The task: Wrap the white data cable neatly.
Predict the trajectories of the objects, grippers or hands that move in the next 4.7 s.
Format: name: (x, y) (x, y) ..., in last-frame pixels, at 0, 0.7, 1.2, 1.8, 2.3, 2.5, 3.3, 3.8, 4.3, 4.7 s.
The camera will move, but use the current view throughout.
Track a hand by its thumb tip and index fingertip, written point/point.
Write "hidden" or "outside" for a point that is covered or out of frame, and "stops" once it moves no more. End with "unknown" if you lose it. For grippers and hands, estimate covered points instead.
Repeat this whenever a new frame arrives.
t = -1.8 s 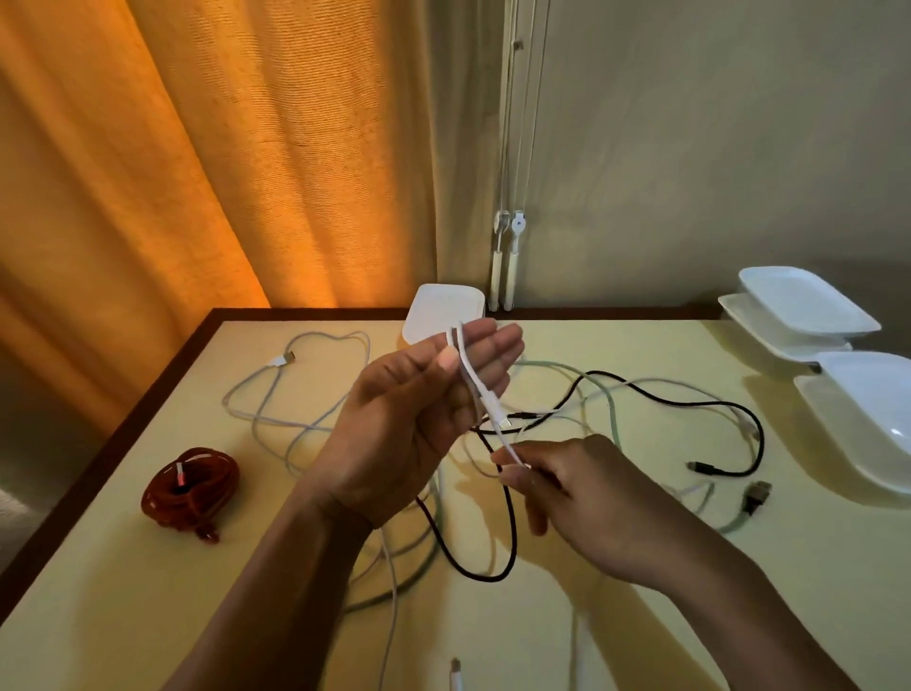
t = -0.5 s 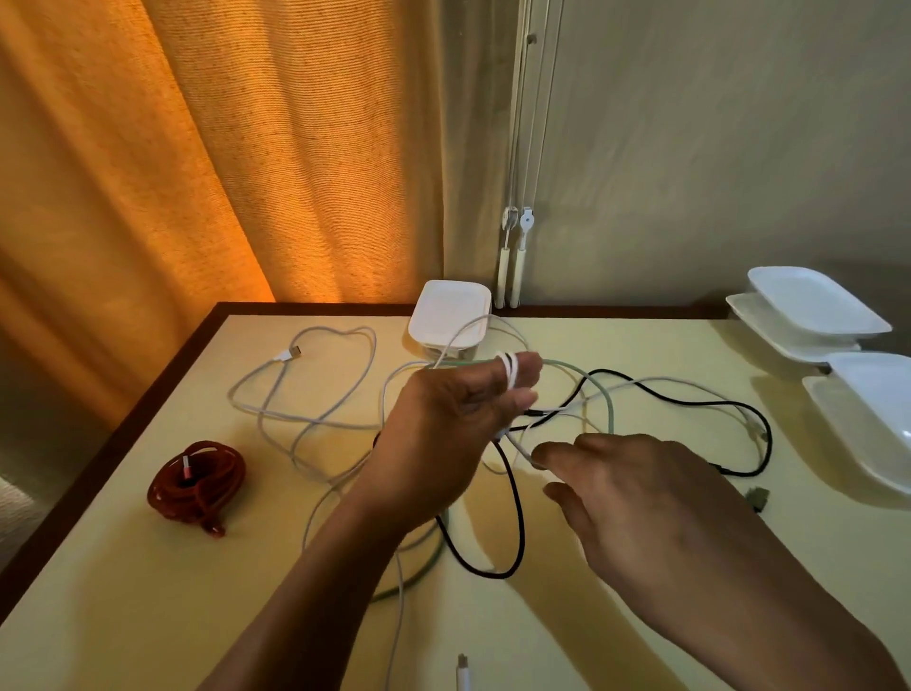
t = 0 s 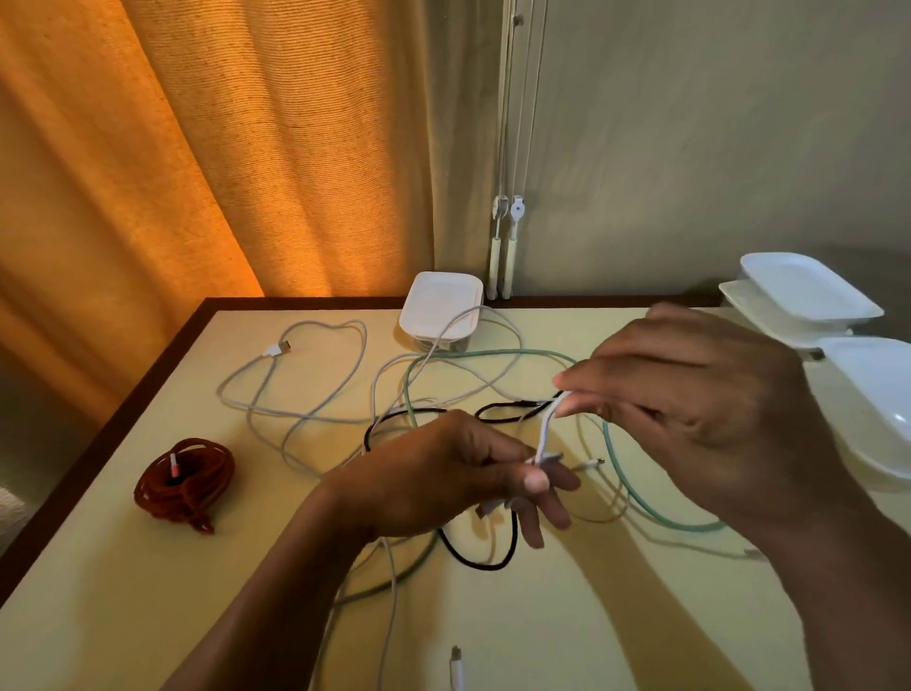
white data cable: (541, 445) (438, 371) (517, 452) (439, 373) (505, 474) (509, 476) (523, 416) (522, 432) (515, 400) (509, 393)
left hand: (538, 470)/(550, 503) (415, 320)/(457, 298) (504, 460)/(538, 486) (446, 364)/(474, 344) (508, 486)/(506, 511) (499, 472)/(501, 504) (515, 397)/(522, 423) (504, 391)/(510, 429) (476, 374)/(492, 420) (471, 374)/(500, 413)
right hand: (571, 378)/(569, 378) (489, 446)/(500, 467) (551, 381)/(553, 367) (483, 464)/(489, 478) (526, 456)/(499, 411) (527, 448)/(501, 431) (548, 388)/(522, 377) (551, 409)/(524, 381) (568, 379)/(544, 392) (535, 379)/(498, 397)

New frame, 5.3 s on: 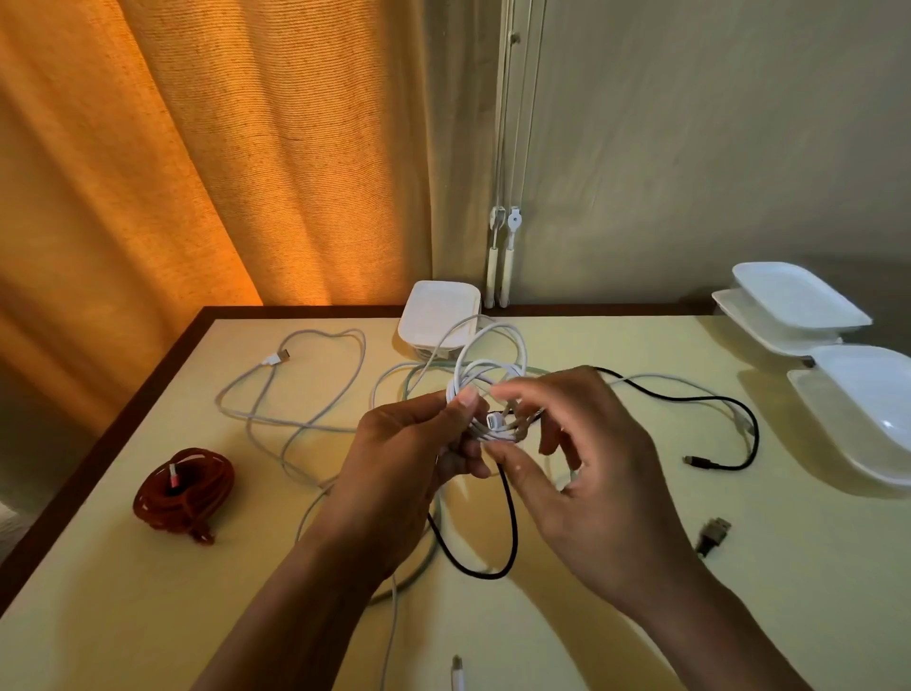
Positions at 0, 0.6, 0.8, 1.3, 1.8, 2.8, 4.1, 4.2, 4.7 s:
white data cable: (488, 392) (440, 376) (440, 373) (484, 378) (465, 382) (514, 395) (428, 384) (438, 387) (392, 412)
left hand: (468, 393)/(494, 420) (403, 372)/(428, 384) (408, 373)/(432, 375) (462, 394)/(486, 400) (456, 398)/(455, 399) (491, 429)/(496, 429) (407, 375)/(424, 393) (417, 379)/(432, 394) (385, 413)/(389, 413)
right hand: (495, 446)/(501, 387) (641, 366)/(626, 356) (638, 366)/(622, 337) (570, 410)/(548, 407) (548, 405)/(528, 399) (524, 404)/(507, 403) (537, 411)/(535, 403) (543, 416)/(541, 414) (420, 446)/(437, 405)

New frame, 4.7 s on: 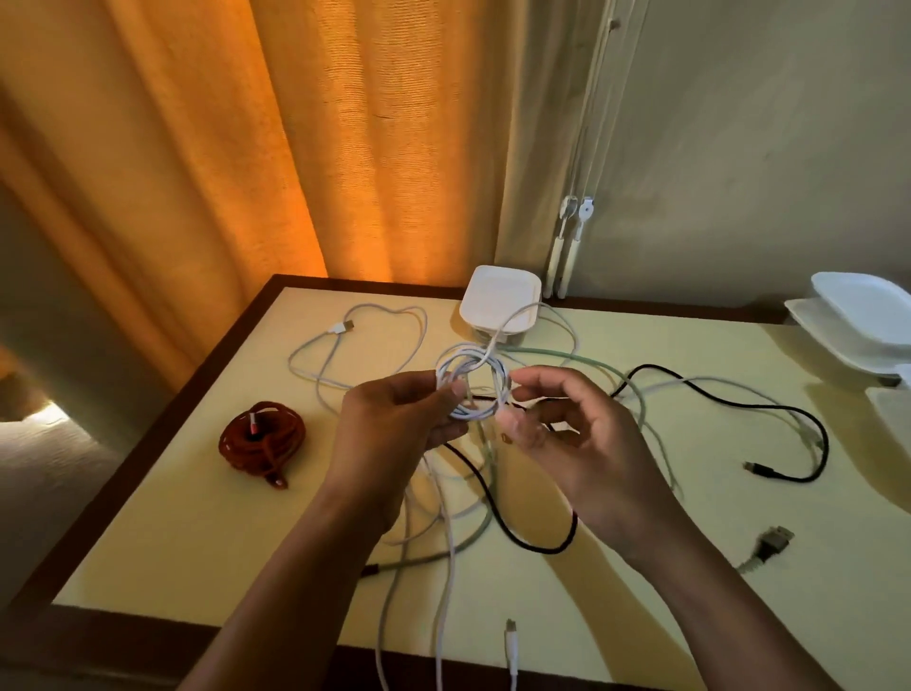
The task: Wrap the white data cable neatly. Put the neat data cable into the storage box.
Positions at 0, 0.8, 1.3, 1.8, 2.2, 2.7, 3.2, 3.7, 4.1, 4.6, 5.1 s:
white data cable: (473, 380) (201, 508) stops
clear plastic storage box: outside outside outside outside outside outside outside outside outside outside (569, 427)
white box lid: outside outside outside outside outside outside outside outside outside outside (574, 390)
tangle of black, green and white cables: (512, 442) (512, 442) (512, 442) (512, 442) (512, 442) (511, 407) (536, 400) (551, 391) (563, 416) stops
left hand: (459, 384)/(461, 384) (168, 498)/(169, 505) (221, 433)/(219, 409) (504, 595)/(432, 452) (479, 579)/(362, 469) (512, 509)/(479, 489) (520, 455)/(509, 419) (557, 506)/(547, 464) (559, 465)/(572, 452) (568, 454)/(607, 454) (552, 471)/(509, 348)
right hand: (502, 414)/(514, 379) (243, 500)/(228, 497) (416, 482)/(393, 478) (587, 497)/(598, 460) (598, 513)/(615, 494) (600, 521)/(614, 535) (575, 531)/(591, 516) (641, 440)/(644, 431) (819, 420)/(829, 392) outside (633, 444)/(610, 414)

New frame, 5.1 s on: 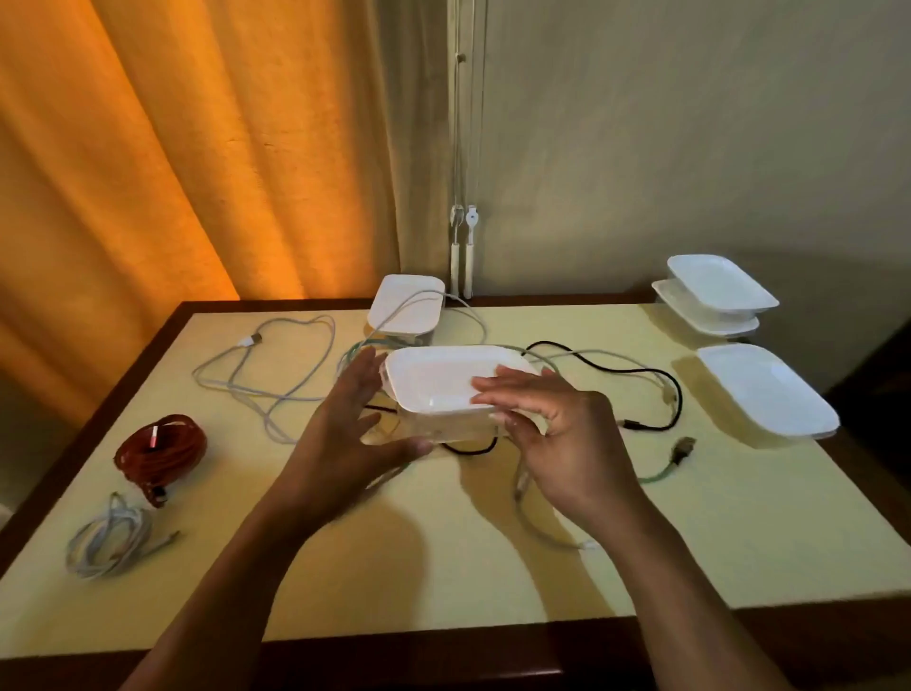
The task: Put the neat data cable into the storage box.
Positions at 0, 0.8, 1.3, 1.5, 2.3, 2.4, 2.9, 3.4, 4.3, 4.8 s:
coiled red cable: (159, 452) (159, 452) (159, 452) (159, 452) (159, 452) (159, 452) (163, 446) (178, 436) (333, 453) (324, 462)
clear plastic storage box: (455, 410) (335, 455) (331, 445) (332, 445) (347, 446) (342, 454) (328, 464) stops
white box lid: (455, 378) (329, 427) (300, 424) (289, 428) (440, 386) (444, 401) (431, 433) stops
left hand: (434, 449)/(394, 346) (368, 487)/(326, 391) (356, 486)/(315, 392) (357, 482)/(315, 394) (333, 500)/(297, 416) (322, 514)/(271, 430) (163, 474)/(135, 429) (177, 452)/(164, 432) (315, 482)/(331, 453) (211, 463)/(226, 436)
right hand: (501, 416)/(475, 393) (353, 459)/(356, 433) (359, 452)/(358, 423) (361, 445)/(355, 422) (516, 355)/(495, 374) (519, 369)/(497, 390) (507, 397)/(517, 372) (394, 492)/(376, 477) (394, 477)/(378, 465) (397, 477)/(382, 461)

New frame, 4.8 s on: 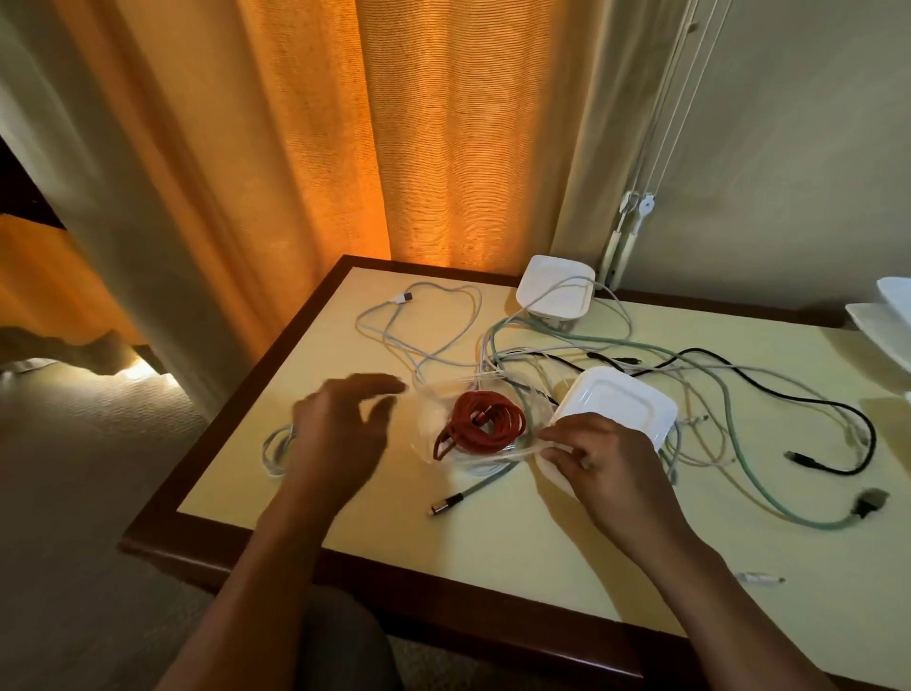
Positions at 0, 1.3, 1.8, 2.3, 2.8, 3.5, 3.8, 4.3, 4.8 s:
white data cable: (278, 450) (409, 364) (456, 419) (456, 427) (457, 425) (462, 428) (459, 439) stops
coiled red cable: (484, 423) (484, 423) (484, 423) (506, 416) (502, 416) (499, 414) (522, 425) stops
clear plastic storage box: (481, 429) (477, 429) (490, 426) (483, 421) (487, 422) (485, 423) (512, 430) stops
white box lid: (618, 413) (618, 413) (618, 413) (618, 413) (618, 413) (618, 413) (602, 438) (580, 380) (497, 397)
left hand: (388, 402)/(404, 381) (390, 350)/(395, 348) (428, 405)/(428, 418) (431, 411)/(427, 414) (459, 416)/(451, 390) (466, 443)/(447, 410) (448, 393)/(440, 377) (517, 357)/(525, 378) (431, 376)/(436, 365)
right hand: (548, 454)/(536, 436) (534, 407)/(533, 385) (506, 441)/(498, 410) (513, 444)/(507, 436) (514, 442)/(515, 402) (526, 429)/(515, 398) (627, 422)/(681, 406) (593, 401)/(601, 376) (554, 404)/(553, 375)

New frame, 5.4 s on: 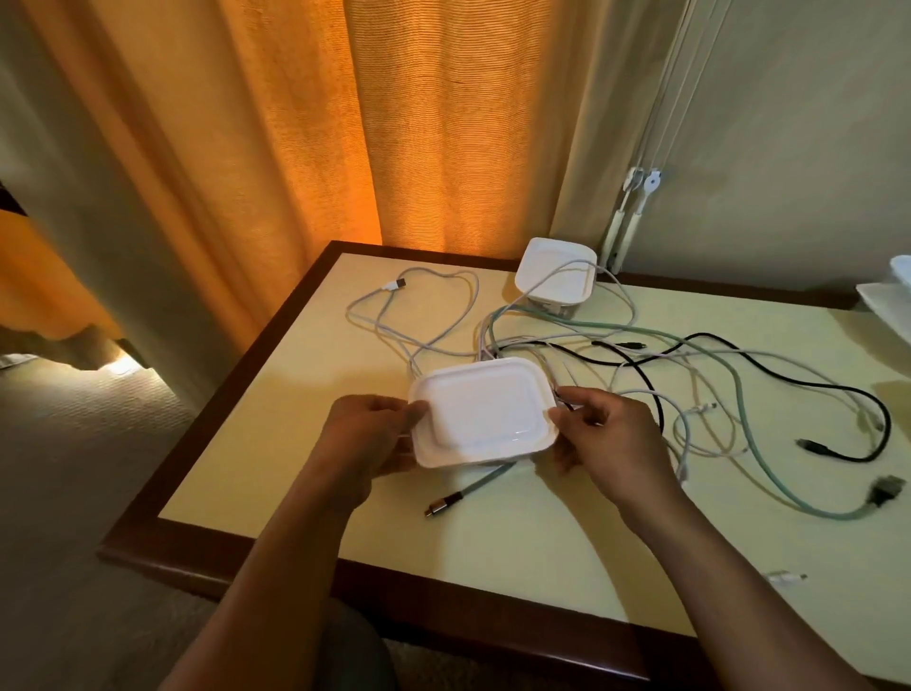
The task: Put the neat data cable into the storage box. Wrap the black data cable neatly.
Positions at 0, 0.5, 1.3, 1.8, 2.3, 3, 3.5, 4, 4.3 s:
clear plastic storage box: (484, 433) (504, 423) (668, 355) (718, 301) (646, 296) (637, 302) stops
white box lid: (483, 412) (497, 412) (655, 343) (715, 285) (650, 275) (641, 284) stops
tangle of black, green and white cables: (598, 373) (598, 373) (572, 373) (574, 389) (582, 404) (584, 413) stops
left hand: (422, 409)/(415, 415) (418, 357)/(423, 393) (554, 286)/(552, 305) (526, 366)/(525, 348) (528, 390)/(539, 387) (544, 310)/(570, 279) (539, 325)/(551, 298) (501, 443)/(526, 429) (518, 433)/(547, 424)
right hand: (555, 411)/(555, 391) (560, 404)/(560, 432) (729, 365)/(730, 394) (739, 323)/(709, 341) (673, 297)/(659, 301) (633, 326)/(617, 297) (690, 301)/(677, 288) (824, 436)/(831, 402) outside

